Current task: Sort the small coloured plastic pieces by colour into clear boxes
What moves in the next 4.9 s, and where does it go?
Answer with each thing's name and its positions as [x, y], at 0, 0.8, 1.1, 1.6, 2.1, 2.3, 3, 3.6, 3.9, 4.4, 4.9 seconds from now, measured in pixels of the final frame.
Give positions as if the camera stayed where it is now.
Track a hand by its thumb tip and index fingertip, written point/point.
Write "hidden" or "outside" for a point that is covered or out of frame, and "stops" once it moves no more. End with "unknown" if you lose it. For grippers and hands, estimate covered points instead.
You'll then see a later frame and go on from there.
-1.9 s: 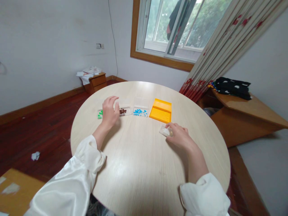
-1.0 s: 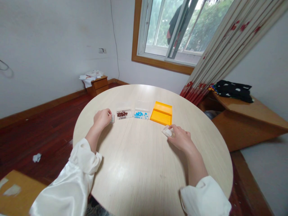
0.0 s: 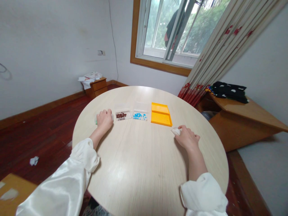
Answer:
yellow hinged case: [161, 115] [161, 115] [161, 116] [160, 116] [158, 122] [158, 121] [158, 123] [161, 124] [161, 124] [160, 127] [160, 127]
small clear box with white label: [176, 131] hidden hidden [185, 128] [185, 128] [185, 128] [185, 128] [185, 128] [185, 128] [183, 127] [186, 130]
left hand: [110, 116]/[110, 114] [122, 112]/[119, 101] [120, 110]/[124, 109] [122, 120]/[127, 116] [123, 121]/[126, 117] [124, 122]/[126, 117] [147, 107]/[145, 101] [143, 127]/[144, 120] [144, 129]/[145, 121] [144, 126]/[145, 120] [121, 126]/[124, 121]
right hand: [179, 134]/[179, 129] [165, 106]/[164, 103] [163, 105]/[162, 104] [167, 103]/[166, 104] [166, 123]/[164, 122] [163, 131]/[160, 130] [159, 135]/[155, 126] [162, 136]/[158, 126] [163, 137]/[158, 126] [180, 128]/[183, 121] [184, 132]/[192, 127]

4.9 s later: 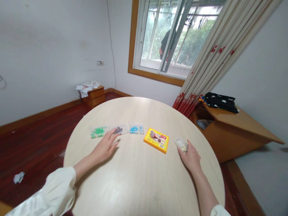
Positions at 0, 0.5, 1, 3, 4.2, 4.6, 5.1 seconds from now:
clear box of green pieces: [100, 132] [100, 132] [100, 132] [131, 134] [158, 140] stops
clear box of brown pieces: [119, 130] [119, 130] [119, 130] [131, 131] [158, 137] stops
clear box for blue pieces: [136, 129] [136, 129] [136, 129] [130, 126] [159, 132] stops
small clear box with white label: [181, 145] [161, 129] [138, 128] [134, 125] [163, 130] stops
blue plastic pieces: [135, 129] [135, 129] [135, 129] [126, 127] hidden hidden hidden
left hand: [116, 142]/[120, 136] [101, 153]/[103, 147] [101, 152]/[103, 146] [132, 137]/[134, 124] unknown
right hand: [179, 147]/[187, 140] [161, 134]/[162, 125] [140, 134]/[137, 123] [136, 133]/[130, 120] [176, 133]/[180, 126] [171, 137]/[177, 130] [159, 148]/[175, 129]

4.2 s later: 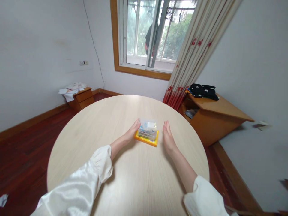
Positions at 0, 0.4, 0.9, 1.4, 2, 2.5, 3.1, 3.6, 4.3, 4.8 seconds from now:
clear box of green pieces: [147, 136] [147, 136] [148, 135] [160, 130] [172, 124] stops
clear box of brown pieces: [148, 133] [148, 133] [148, 131] [161, 126] [173, 121] stops
clear box for blue pieces: [148, 128] [148, 128] [149, 127] [162, 122] [175, 117] stops
yellow hinged case: [147, 139] [147, 139] [146, 137] [158, 132] [170, 126] [172, 128] stops
small clear box with white label: [151, 125] [151, 125] [152, 125] [164, 121] [177, 116] stops
right hand: [163, 126]/[167, 119] [159, 131]/[165, 123] [150, 143]/[163, 123] unknown

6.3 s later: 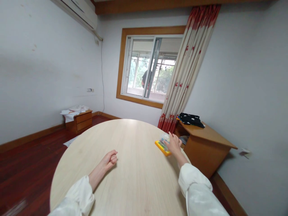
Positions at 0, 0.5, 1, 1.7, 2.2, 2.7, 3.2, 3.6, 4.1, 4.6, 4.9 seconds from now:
small clear box with white label: [167, 138] [152, 140] [127, 157] [134, 154] [133, 154] [133, 156] [133, 158] [128, 157] stops
right hand: [166, 140]/[169, 133] [152, 141]/[154, 134] [127, 162]/[129, 151] [133, 155]/[135, 150] [132, 156]/[135, 150] [132, 157]/[135, 151] [131, 159]/[134, 153] [130, 159]/[129, 156] [129, 158]/[126, 157] stops

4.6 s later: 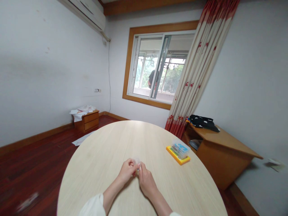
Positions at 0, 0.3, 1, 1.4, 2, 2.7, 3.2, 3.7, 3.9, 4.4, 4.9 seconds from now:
small clear box with white label: [137, 164] [137, 163] [137, 168] [139, 167] [139, 167] [141, 165] [139, 167] [135, 157] [134, 158] [134, 161] [157, 157]
left hand: [141, 164]/[135, 166] [141, 163]/[134, 166] [141, 163]/[134, 167] [139, 162]/[137, 167] [138, 161]/[139, 163] [140, 170]/[140, 156] [137, 177]/[141, 161] [133, 161]/[132, 152] [133, 163]/[131, 153] [134, 167]/[133, 156] [133, 162]/[131, 152]
right hand: [140, 168]/[137, 165] [140, 167]/[136, 166] [139, 167]/[135, 169] [145, 163]/[143, 170] [146, 162]/[143, 170] [147, 161]/[144, 169] [146, 163]/[142, 159] [145, 164]/[143, 158] [145, 164]/[141, 160] [140, 168]/[137, 163] [159, 161]/[157, 161]

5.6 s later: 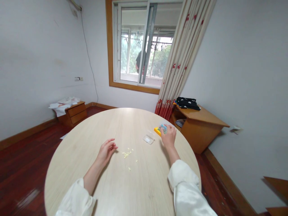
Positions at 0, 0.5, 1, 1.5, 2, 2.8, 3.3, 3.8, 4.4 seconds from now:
clear box for blue pieces: [164, 128] [166, 123] [123, 146] [123, 152] [122, 145] [125, 148] [116, 142] [131, 134] [131, 134]
blue plastic pieces: [164, 128] [166, 123] [123, 146] [121, 153] [121, 147] [126, 151] stops
left hand: [115, 143]/[114, 140] [115, 141]/[114, 140] [123, 147]/[125, 142] [123, 146]/[125, 144] [123, 147]/[122, 137] [125, 157]/[125, 141] [118, 145]/[114, 138] [117, 143]/[112, 136] [112, 143]/[111, 139]
right hand: [162, 128]/[163, 126] [163, 123]/[168, 119] [125, 147]/[123, 139] [129, 145]/[125, 146] [134, 142]/[131, 143] [135, 141]/[132, 143] [124, 148]/[123, 144] [136, 138]/[134, 139] [161, 124]/[166, 118]

